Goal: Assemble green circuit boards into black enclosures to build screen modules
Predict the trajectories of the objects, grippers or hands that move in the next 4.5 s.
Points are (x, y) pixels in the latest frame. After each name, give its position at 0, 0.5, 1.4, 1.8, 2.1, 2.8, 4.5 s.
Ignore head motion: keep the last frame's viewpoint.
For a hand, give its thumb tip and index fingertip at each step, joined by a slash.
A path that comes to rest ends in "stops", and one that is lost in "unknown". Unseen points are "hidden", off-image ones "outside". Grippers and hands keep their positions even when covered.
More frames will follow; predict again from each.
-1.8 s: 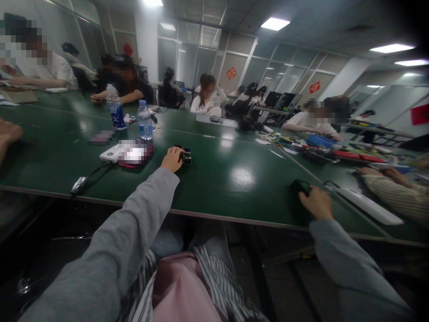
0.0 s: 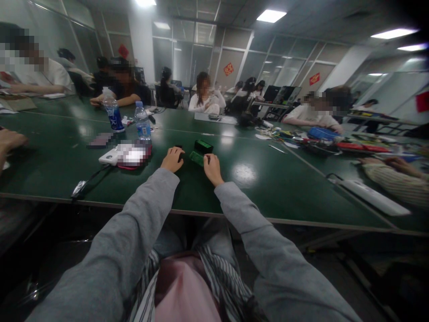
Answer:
black enclosure shell: (180, 155) (181, 156) (181, 151) (182, 152) (184, 152) (190, 162) hidden
left hand: (182, 159)/(185, 153) (182, 159)/(185, 153) (181, 155)/(179, 147) (186, 156)/(180, 148) (180, 154)/(181, 150) (185, 150)/(188, 155) (182, 149)/(184, 155)
right hand: (205, 157)/(204, 156) (194, 164)/(198, 158) (207, 156)/(209, 158) (207, 156)/(208, 158) (207, 156)/(208, 157) (196, 160)/(194, 155) (311, 162)/(322, 153)

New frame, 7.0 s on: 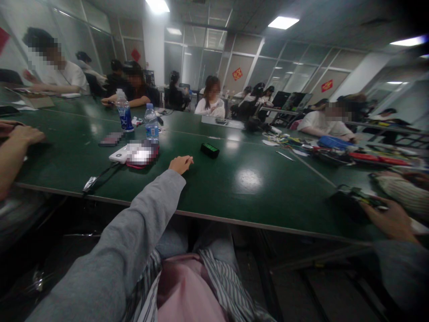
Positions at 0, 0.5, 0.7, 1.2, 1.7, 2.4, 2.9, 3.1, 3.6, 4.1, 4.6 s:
black enclosure with green board on top: (345, 196) (292, 185) (277, 182) (249, 177) (196, 163) stops
left hand: (193, 158)/(192, 164) (193, 158)/(192, 164) (193, 158)/(192, 164) (193, 158)/(192, 164) (193, 156)/(193, 154) stops

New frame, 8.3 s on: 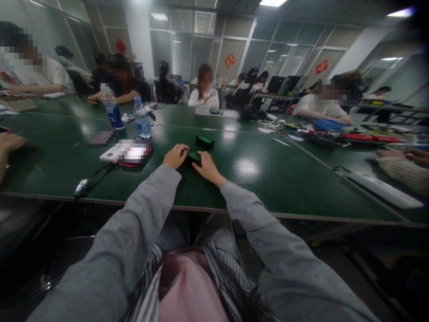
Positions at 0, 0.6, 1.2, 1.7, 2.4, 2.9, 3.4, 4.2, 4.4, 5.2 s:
right hand: (194, 164)/(196, 153) (208, 150)/(209, 143) (204, 155)/(205, 150) (206, 158)/(203, 152) stops

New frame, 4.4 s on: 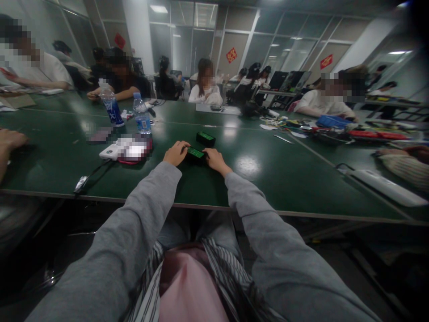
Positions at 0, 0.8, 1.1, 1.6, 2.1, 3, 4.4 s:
right hand: (207, 157)/(202, 151) (207, 157)/(203, 151) (207, 157)/(202, 151) (208, 157)/(202, 152) (208, 157)/(202, 152) (208, 144)/(208, 136) (204, 149)/(205, 141)

